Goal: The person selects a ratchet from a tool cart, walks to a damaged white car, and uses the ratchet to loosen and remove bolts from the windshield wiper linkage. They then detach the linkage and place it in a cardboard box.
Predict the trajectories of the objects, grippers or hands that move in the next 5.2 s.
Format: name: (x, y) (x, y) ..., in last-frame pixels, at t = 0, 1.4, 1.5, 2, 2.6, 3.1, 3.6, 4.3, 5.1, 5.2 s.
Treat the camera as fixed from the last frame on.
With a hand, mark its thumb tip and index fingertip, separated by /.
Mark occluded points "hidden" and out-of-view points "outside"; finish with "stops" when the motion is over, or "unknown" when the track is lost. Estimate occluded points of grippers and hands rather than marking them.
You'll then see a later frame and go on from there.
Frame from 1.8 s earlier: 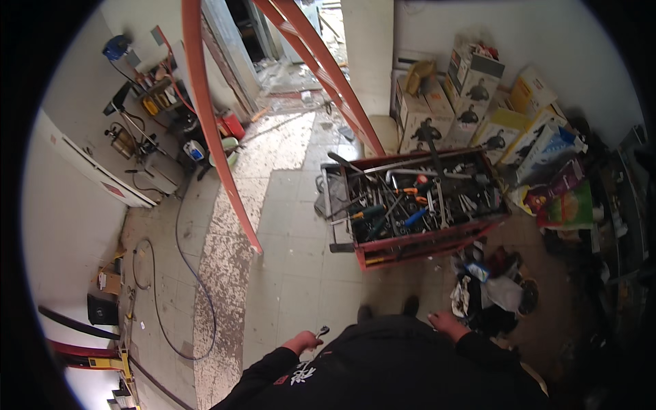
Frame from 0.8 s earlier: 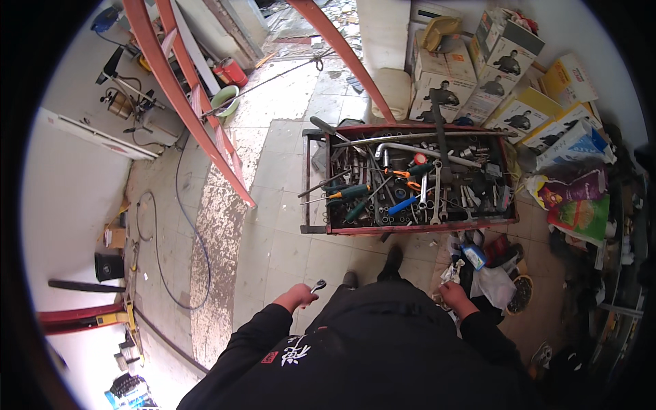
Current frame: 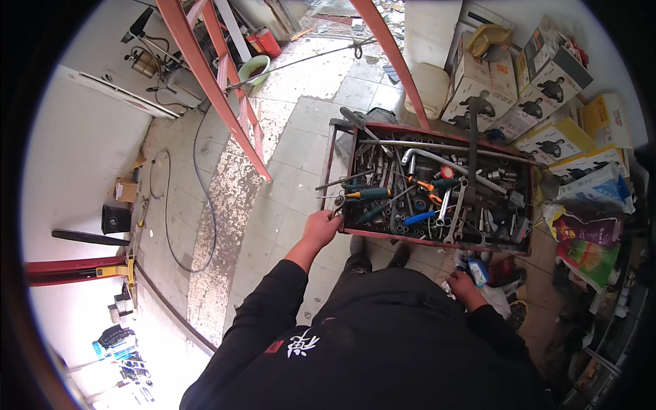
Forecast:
clear plastic tool-bit case: hidden (383, 158) (381, 156) (388, 164) (394, 176) (400, 178) (404, 175) (399, 182) hidden hidden
right hand: (446, 277)/(450, 279) (391, 173)/(380, 164) (390, 171)/(380, 161) (390, 169)/(394, 160) (401, 181)/(396, 168) (406, 179)/(395, 165) (404, 175)/(389, 171) (393, 187)/(398, 187) (411, 253)/(415, 240) (411, 254)/(415, 240)

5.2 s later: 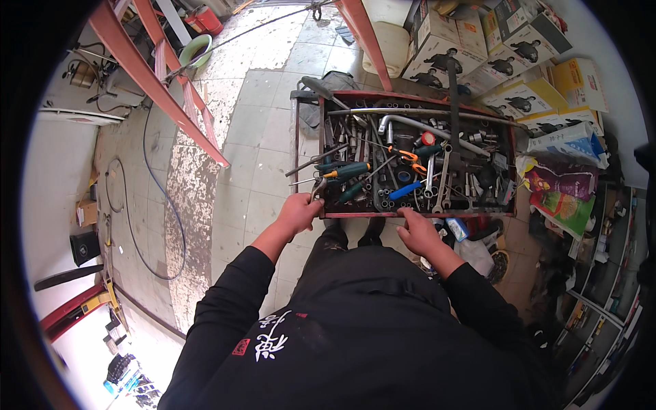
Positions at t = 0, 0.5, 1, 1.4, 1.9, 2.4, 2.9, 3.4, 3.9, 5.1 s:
right hand: (399, 229)/(400, 213) (396, 231)/(399, 212) (395, 231)/(399, 213) (395, 232)/(399, 212) (395, 233)/(398, 214) (397, 233)/(399, 211) (401, 233)/(399, 210) (401, 234)/(399, 210) (460, 199)/(465, 191) (452, 212)/(453, 203)

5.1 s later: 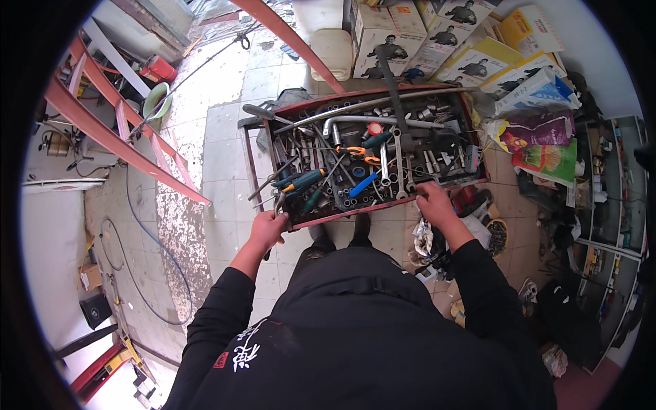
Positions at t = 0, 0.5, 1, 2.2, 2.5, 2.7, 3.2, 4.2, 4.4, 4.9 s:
chrome ratchet with black grip: (277, 209) (276, 209) (277, 211) (275, 209) (274, 210) (276, 206) (278, 307) (350, 353) (358, 356) (362, 354)
left hand: (286, 213)/(284, 225) (285, 213)/(283, 225) (286, 213)/(284, 226) (284, 212)/(282, 225) (283, 211)/(283, 223) (286, 210)/(285, 222) (288, 307)/(285, 314) outside outside outside
right hand: (421, 194)/(421, 184) (446, 158)/(449, 149) (451, 155)/(446, 148) (436, 177)/(433, 170) (419, 207)/(416, 192) (419, 213)/(418, 192) (366, 304)/(369, 289) (355, 348)/(349, 346) (364, 350)/(358, 349) (368, 346)/(362, 345)

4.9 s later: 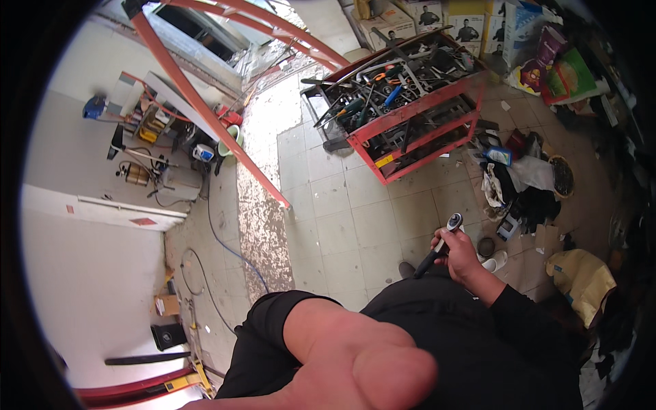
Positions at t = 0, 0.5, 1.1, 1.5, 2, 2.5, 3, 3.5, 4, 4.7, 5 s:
chrome ratchet with black grip: (440, 246) (433, 236) (434, 232) (436, 229) (425, 229) (400, 237) (375, 241) (356, 240) (323, 315) (280, 380) (274, 401)
left hand: outside outside outside outside (362, 247)/(342, 204) (398, 250)/(395, 258) (376, 251)/(379, 258) (359, 248)/(361, 250) (331, 313)/(336, 316) (282, 378)/(286, 377) (274, 399)/(278, 398)
right hand: (443, 230)/(437, 234) (436, 219)/(431, 224) (435, 215)/(431, 221) (438, 214)/(434, 219) (425, 216)/(420, 219) (407, 226)/(401, 229) (426, 237)/(426, 237) (417, 215)/(418, 217) (341, 238)/(345, 237) (261, 294)/(265, 292) (223, 351)/(225, 349)

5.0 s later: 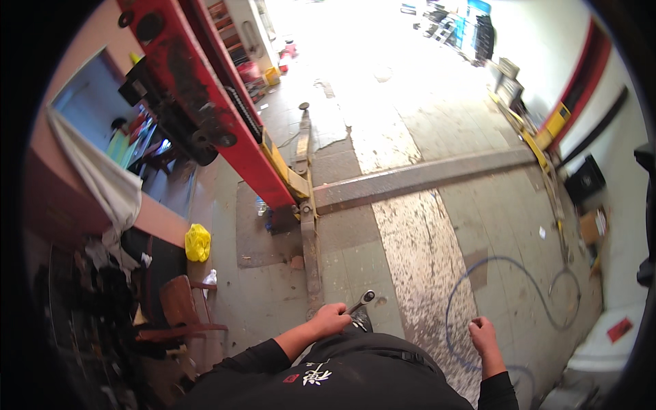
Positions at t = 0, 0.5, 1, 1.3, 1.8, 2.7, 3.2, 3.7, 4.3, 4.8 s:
chrome ratchet with black grip: (354, 309) (358, 186) (330, 200) (324, 124) (319, 60) (305, 35) (303, 30) (301, 26) (295, 22) (296, 19)
left hand: (350, 319)/(345, 320) (360, 191)/(356, 199) (332, 196)/(328, 207) (336, 141)/(334, 150) (322, 59)/(321, 65) (306, 35)/(305, 36) (303, 40)/(303, 41) (302, 26)/(303, 27) (296, 21)/(295, 23) (297, 18)/(296, 19)
right hand: (470, 325)/(470, 323) (467, 246)/(472, 244) (430, 112)/(432, 115) (406, 87)/(406, 89) (395, 67)/(396, 70) (368, 44)/(370, 47) (341, 20)/(342, 22) (343, 21)/(346, 23) (327, 12)/(329, 13) (320, 7)/(321, 8)

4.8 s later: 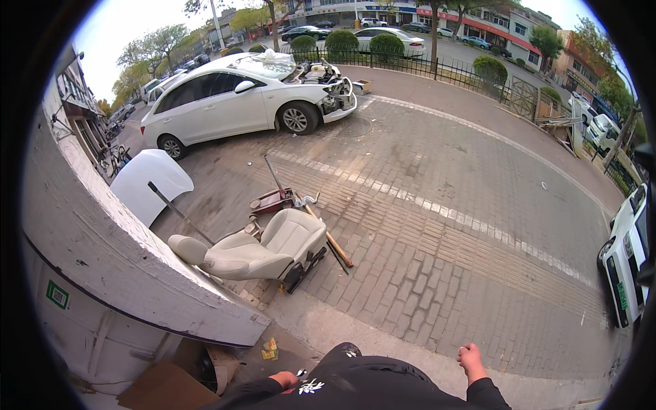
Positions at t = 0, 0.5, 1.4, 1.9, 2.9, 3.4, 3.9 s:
chrome ratchet with black grip: (298, 376) (342, 240) (377, 133) (379, 122) (351, 67) (333, 69) (333, 71)
left hand: (300, 377)/(293, 384) (344, 244)/(340, 252) (377, 134)/(377, 137) (382, 122)/(380, 126) (353, 66)/(353, 68) (336, 68)/(331, 69) (335, 72)/(332, 73)
right hand: (459, 352)/(460, 351) (454, 277)/(453, 279) (443, 145)/(443, 148) (430, 97)/(430, 99) (387, 76)/(387, 77) (371, 77)/(372, 79) (363, 88)/(365, 89)

